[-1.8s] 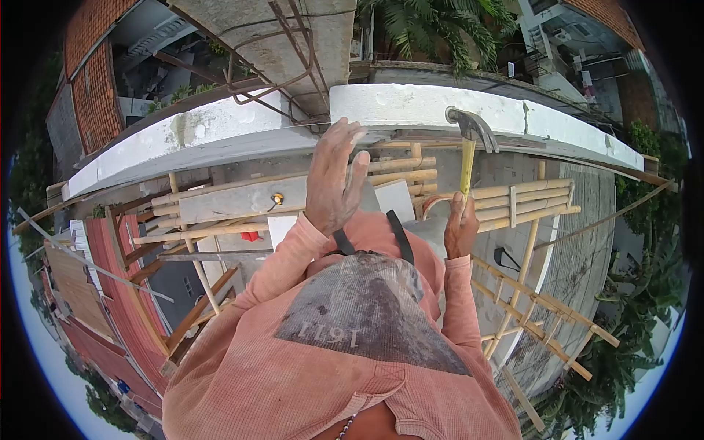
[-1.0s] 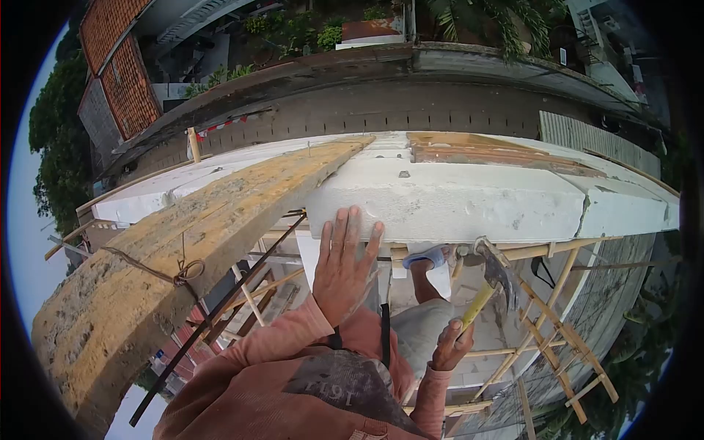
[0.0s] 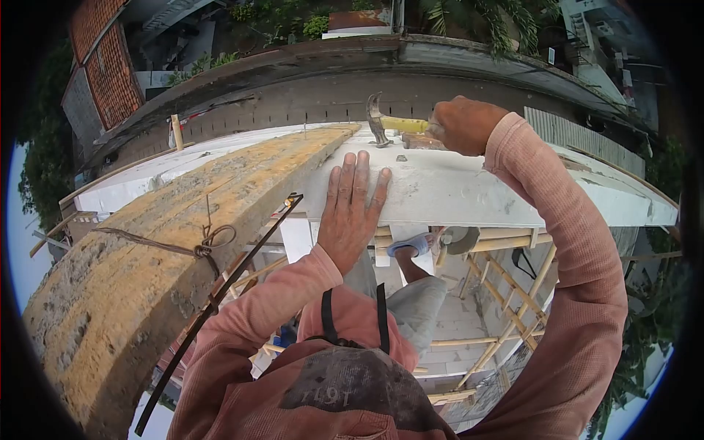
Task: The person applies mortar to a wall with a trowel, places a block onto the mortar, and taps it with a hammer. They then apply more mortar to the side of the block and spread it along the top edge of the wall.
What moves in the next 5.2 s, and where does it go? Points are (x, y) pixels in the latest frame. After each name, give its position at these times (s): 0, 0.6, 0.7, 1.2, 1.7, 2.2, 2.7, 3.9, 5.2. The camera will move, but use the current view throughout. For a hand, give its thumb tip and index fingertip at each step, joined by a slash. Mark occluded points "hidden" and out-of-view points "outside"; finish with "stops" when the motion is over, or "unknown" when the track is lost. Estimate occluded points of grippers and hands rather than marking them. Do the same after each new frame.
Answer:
claw hammer with yellow handle: (405, 125) (553, 123) (614, 186) (536, 273) (527, 259) (518, 257) (524, 282) (483, 256) (504, 285)
left hand: (369, 204)/(385, 170) (372, 209)/(389, 170) (374, 211)/(390, 168) (369, 216)/(394, 161) (369, 217)/(400, 161) (360, 207)/(398, 162) (366, 217)/(400, 164) (369, 237)/(376, 196) (427, 190)/(421, 149)
right hand: (435, 127)/(446, 122) (561, 195)/(564, 187) (585, 258)/(596, 244) (507, 284)/(512, 278) (499, 277)/(501, 281) (492, 283)/(495, 283) (486, 289)/(488, 287) (462, 275)/(467, 274) (473, 288)/(471, 285)

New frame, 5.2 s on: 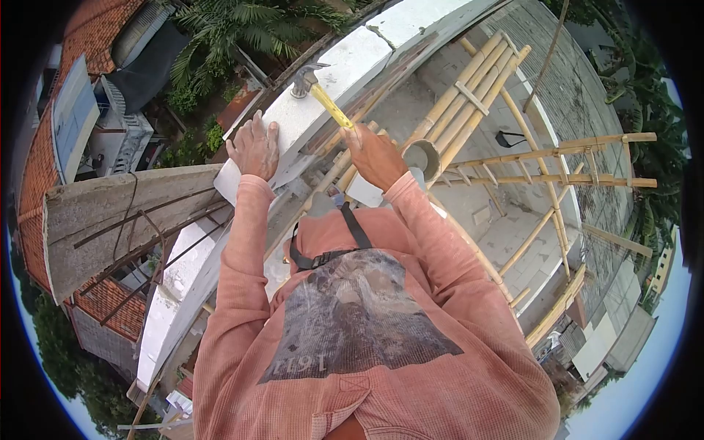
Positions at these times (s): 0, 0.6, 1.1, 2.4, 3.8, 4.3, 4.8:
claw hammer with yellow handle: (324, 100) (354, 84) (357, 85) (370, 199) stops
trowel with wooden handle: (417, 176) (417, 176) (417, 176) (417, 176) (425, 173) (421, 179) (402, 181)
right hand: (346, 133)/(359, 139) (367, 125)/(379, 131) (371, 125)/(380, 135) (364, 198)/(361, 209) (427, 179)/(431, 183) (413, 189)/(420, 190) (386, 191)/(398, 186)

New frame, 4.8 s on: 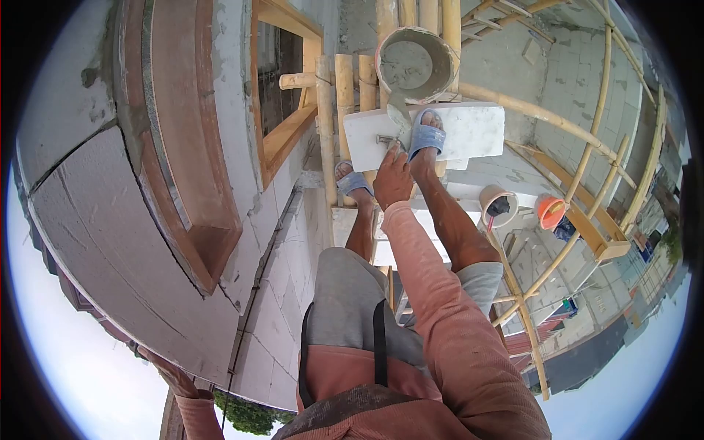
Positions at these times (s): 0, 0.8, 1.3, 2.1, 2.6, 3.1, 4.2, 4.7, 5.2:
trowel with wooden handle: (400, 132) (387, 171) hidden (222, 340) (231, 399) (183, 333) (155, 260) (195, 341) (218, 359)
right hand: (388, 165)/(400, 144) (404, 192)/(395, 190) (96, 37)/(156, 30) (232, 350)/(240, 319) (254, 411)/(255, 373) (195, 353)/(205, 322) (186, 271)/(177, 256) (206, 358)/(219, 331) (243, 367)/(244, 343)

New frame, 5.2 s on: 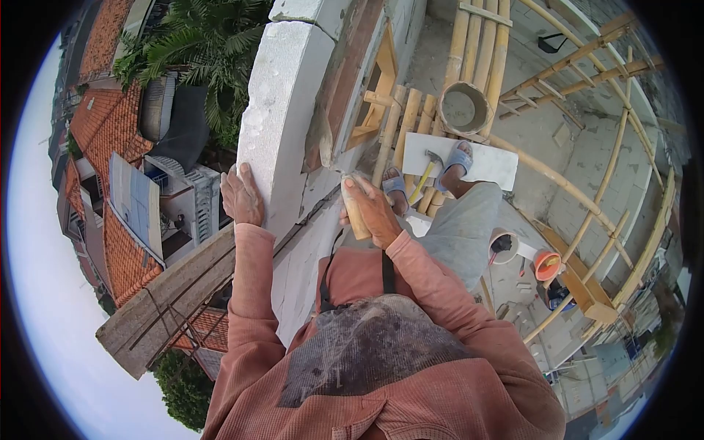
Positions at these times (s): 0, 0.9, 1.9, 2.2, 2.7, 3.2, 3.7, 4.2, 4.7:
trowel with wooden handle: (337, 170) (378, 115) (310, 158) (326, 183) (307, 189) (328, 215) (303, 241) (359, 224) (341, 205)
left hand: (246, 166)/(233, 167) (229, 175)/(236, 173) (246, 170)/(234, 169) stops
right hand: (353, 180)/(344, 185) (387, 117)/(386, 125) (312, 172)/(325, 176) (334, 190)/(345, 202) (310, 203)/(323, 203) (340, 227)/(340, 226) (309, 249)/(310, 250) (373, 228)/(373, 232) (364, 209)/(358, 202)

